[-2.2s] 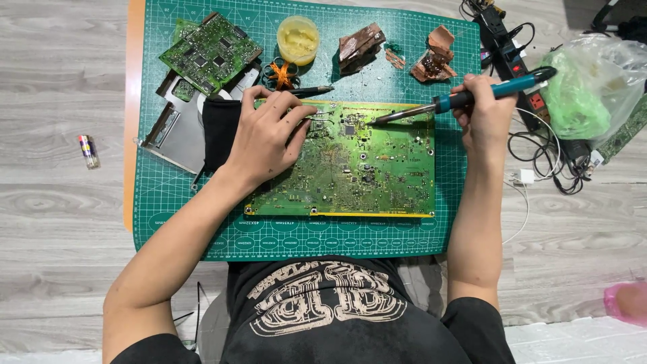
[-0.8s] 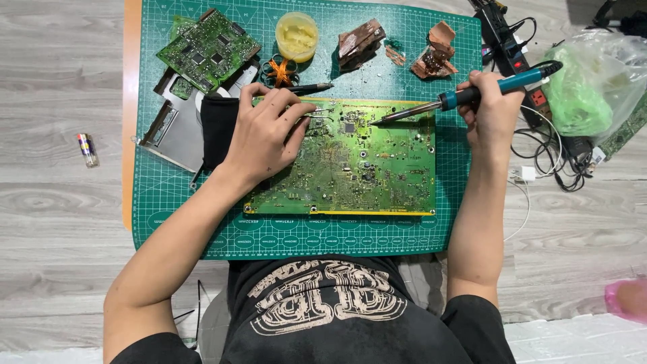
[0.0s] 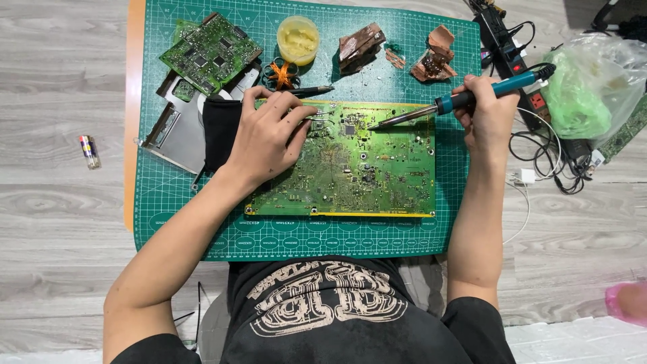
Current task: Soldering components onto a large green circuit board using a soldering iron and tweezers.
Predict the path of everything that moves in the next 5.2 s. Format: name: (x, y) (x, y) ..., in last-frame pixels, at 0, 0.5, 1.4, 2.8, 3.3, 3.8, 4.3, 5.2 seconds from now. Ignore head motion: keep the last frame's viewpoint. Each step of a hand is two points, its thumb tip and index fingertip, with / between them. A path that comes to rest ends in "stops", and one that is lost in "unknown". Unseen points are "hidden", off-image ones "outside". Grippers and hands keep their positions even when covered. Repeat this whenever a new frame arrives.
right hand: (472, 77)/(467, 90) (480, 70)/(474, 86) (467, 72)/(462, 89) (463, 73)/(459, 89) (460, 72)/(458, 88) (462, 73)/(458, 89) (462, 72)/(457, 88) (456, 74)/(453, 90)

